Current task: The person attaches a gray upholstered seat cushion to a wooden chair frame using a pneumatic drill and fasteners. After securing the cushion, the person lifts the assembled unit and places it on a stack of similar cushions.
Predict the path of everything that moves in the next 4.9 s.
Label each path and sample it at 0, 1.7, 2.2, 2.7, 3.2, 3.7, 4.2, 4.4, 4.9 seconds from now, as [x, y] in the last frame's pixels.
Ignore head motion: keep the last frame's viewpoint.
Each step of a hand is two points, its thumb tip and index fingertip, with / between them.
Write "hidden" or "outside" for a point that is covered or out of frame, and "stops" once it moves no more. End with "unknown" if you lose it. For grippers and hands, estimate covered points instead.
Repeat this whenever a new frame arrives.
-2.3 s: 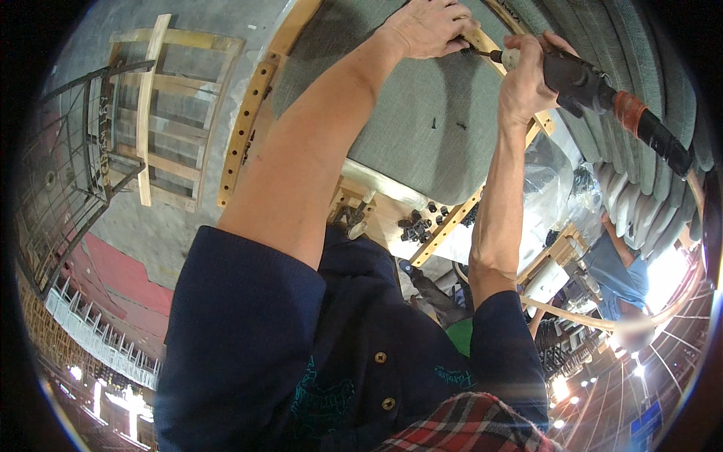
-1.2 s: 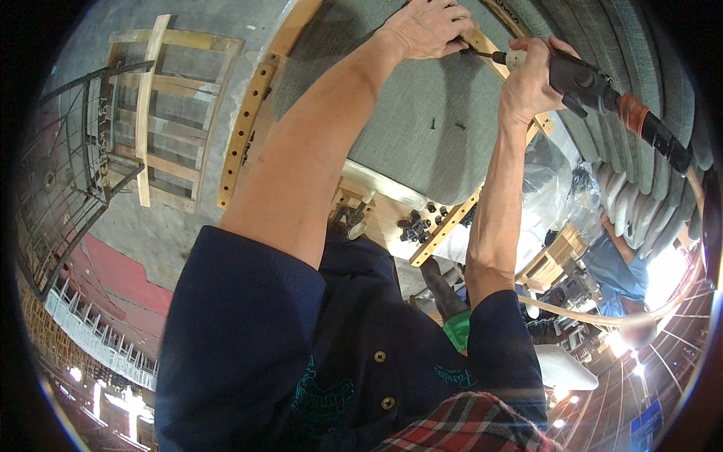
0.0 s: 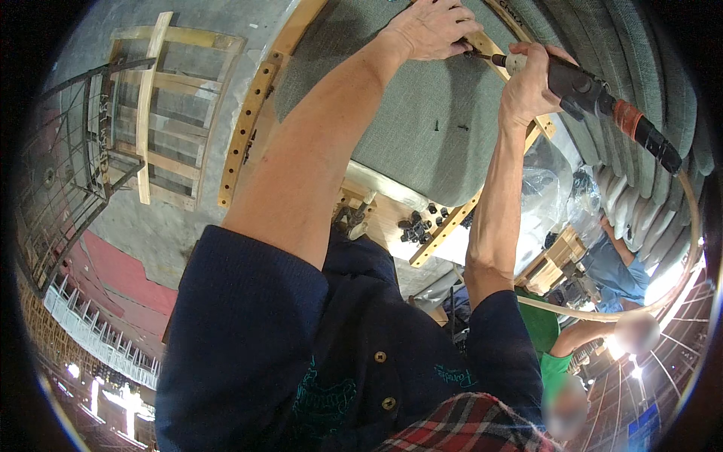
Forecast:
pneumatic drill with air hose: [577, 86] [572, 99] [541, 266] [536, 280] [545, 285] [543, 267] [568, 219] [569, 210] [571, 200]
small black screw: [463, 127] [463, 127] [463, 127] [478, 148] [491, 171] [509, 158] [538, 128] hidden hidden
right hand: [526, 45]/[528, 47] [524, 64]/[536, 55] [536, 223]/[549, 227] [536, 245]/[547, 249] [548, 255]/[557, 252] [552, 242]/[559, 238] [570, 184]/[580, 192] [568, 172]/[580, 181] [567, 157]/[575, 163]

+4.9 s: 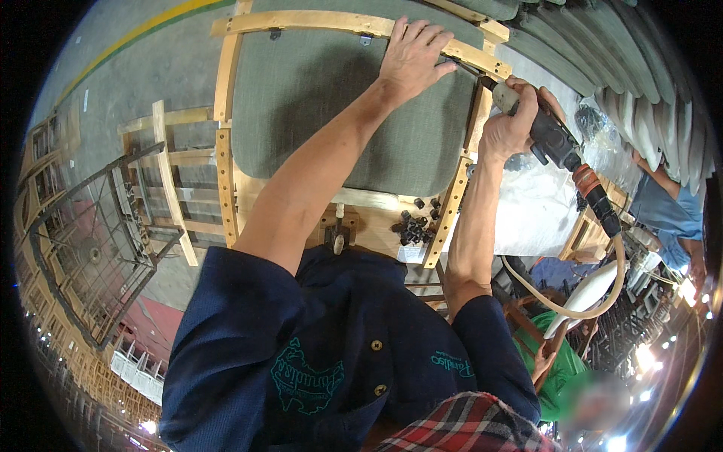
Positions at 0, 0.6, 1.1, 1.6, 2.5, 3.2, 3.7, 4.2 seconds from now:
pneumatic drill with air hose: [550, 136] [553, 88] [549, 95] [552, 95] [558, 112] [554, 109] [545, 81] [552, 75]
right hand: [520, 88]/[535, 89] [509, 52]/[531, 49] [507, 55]/[530, 52] [511, 58]/[534, 53] [523, 76]/[528, 68] [523, 75]/[518, 63] [500, 50]/[518, 45] [500, 45]/[511, 45]

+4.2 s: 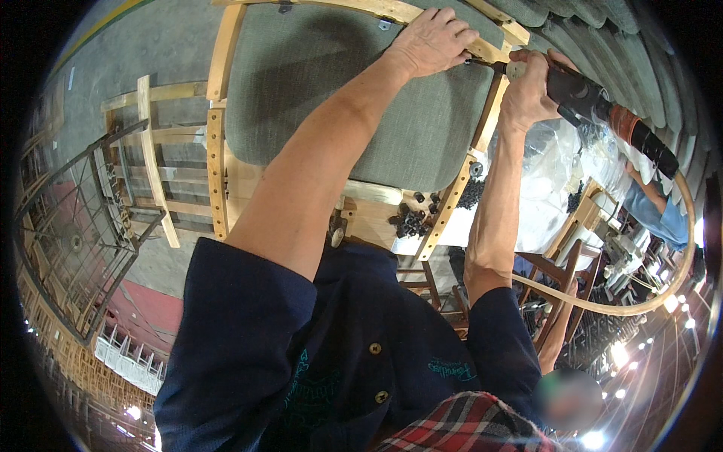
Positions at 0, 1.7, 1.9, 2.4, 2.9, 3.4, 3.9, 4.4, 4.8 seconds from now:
pneumatic drill with air hose: [576, 93] [579, 94] [565, 88] [570, 87] [567, 84] [565, 82] [563, 81] [568, 79] [578, 128]
left hand: [464, 54]/[472, 30] [466, 59]/[475, 35] [462, 59]/[471, 35] [464, 56]/[473, 32] [464, 56]/[472, 32] [464, 58]/[474, 32] [465, 59]/[476, 33] [466, 57]/[476, 33] [447, 66]/[455, 26]
right hand: [529, 53]/[540, 55] [529, 54]/[539, 56] [521, 53]/[533, 53] [525, 51]/[543, 51] [521, 47]/[540, 50] [521, 46]/[539, 46] [520, 46]/[535, 46] [524, 52]/[538, 48] [543, 88]/[540, 79]

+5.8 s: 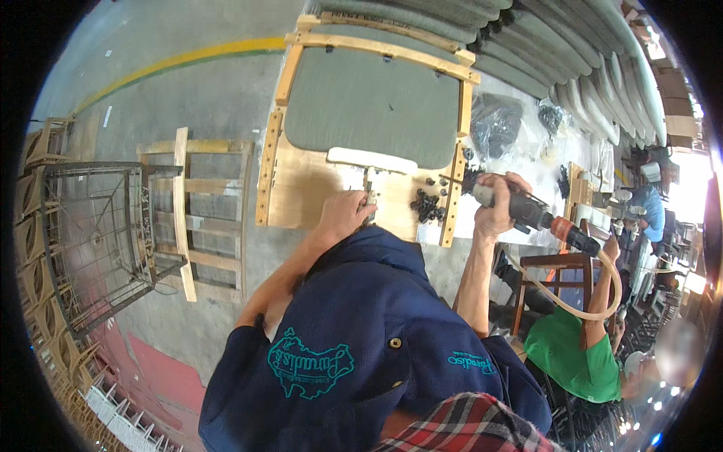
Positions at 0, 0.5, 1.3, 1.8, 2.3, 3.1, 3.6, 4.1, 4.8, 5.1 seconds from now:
pneumatic drill with air hose: [523, 209] [507, 197] [469, 257] [450, 143] [453, 107] [408, 39] [385, 28] [366, 16] [379, 12] [374, 14]
small black screw: [391, 107] [391, 107] [382, 108] [353, 114] [337, 102] [325, 40] [315, 36] hidden hidden hidden
left hand: [376, 209]/[364, 202] [355, 184]/[349, 176] [384, 115]/[383, 114] [348, 117]/[358, 120] [337, 100]/[345, 110] [334, 52]/[333, 37] [334, 53]/[335, 38] [334, 56]/[336, 40] stops
right hand: [498, 181]/[510, 173] [479, 175]/[488, 169] [449, 213]/[463, 208] [417, 116]/[432, 100] [423, 89]/[436, 79] [378, 31]/[387, 22] [357, 22]/[367, 14] [338, 19]/[346, 7] [353, 14]/[360, 5] [346, 16]/[355, 7]

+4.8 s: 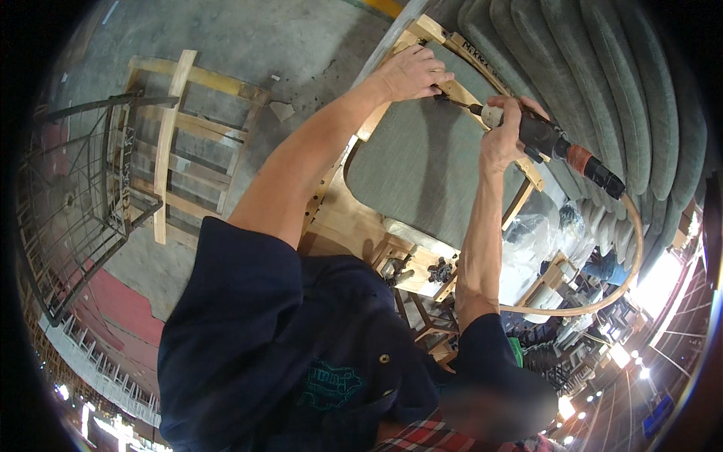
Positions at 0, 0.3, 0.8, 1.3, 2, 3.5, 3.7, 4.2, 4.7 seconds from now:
pneumatic drill with air hose: [537, 132] [530, 128] [526, 118] [526, 120] [515, 106] stops
right hand: [508, 101]/[523, 98] [500, 96]/[515, 94] [493, 88]/[509, 86] [492, 89]/[508, 85] [479, 79]/[492, 76] [480, 84]/[490, 81] [480, 83]/[488, 79] stops

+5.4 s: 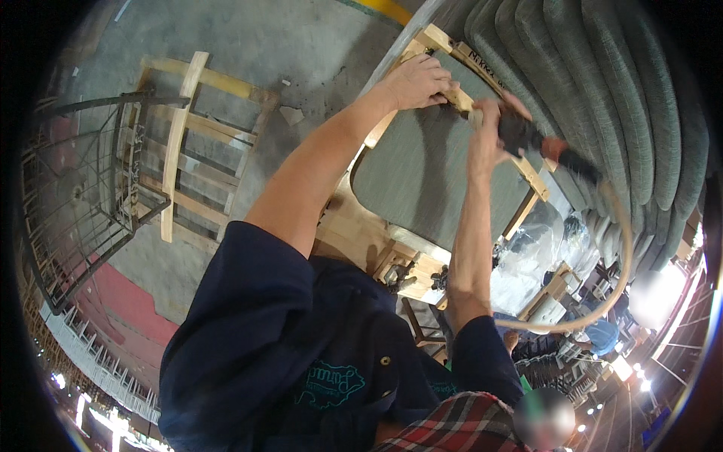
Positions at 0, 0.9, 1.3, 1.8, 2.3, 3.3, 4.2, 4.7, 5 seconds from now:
pneumatic drill with air hose: [517, 133] [475, 368] [505, 330] [525, 288] [527, 288] [518, 266] [522, 274] stops
left hand: [440, 101]/[455, 85] [432, 115]/[438, 94] [384, 172]/[385, 144] [337, 255]/[328, 243] [295, 292]/[288, 290] [299, 286]/[294, 283] [280, 241]/[277, 239] [309, 206]/[302, 190] [371, 176]/[349, 147]
right hand: [486, 107]/[486, 103] [478, 338]/[487, 339] [509, 304]/[515, 304] [527, 264]/[530, 263] [529, 264]/[532, 264] [512, 245]/[521, 244] [409, 244]/[405, 241] [387, 271]/[385, 268] [379, 279]/[381, 275]

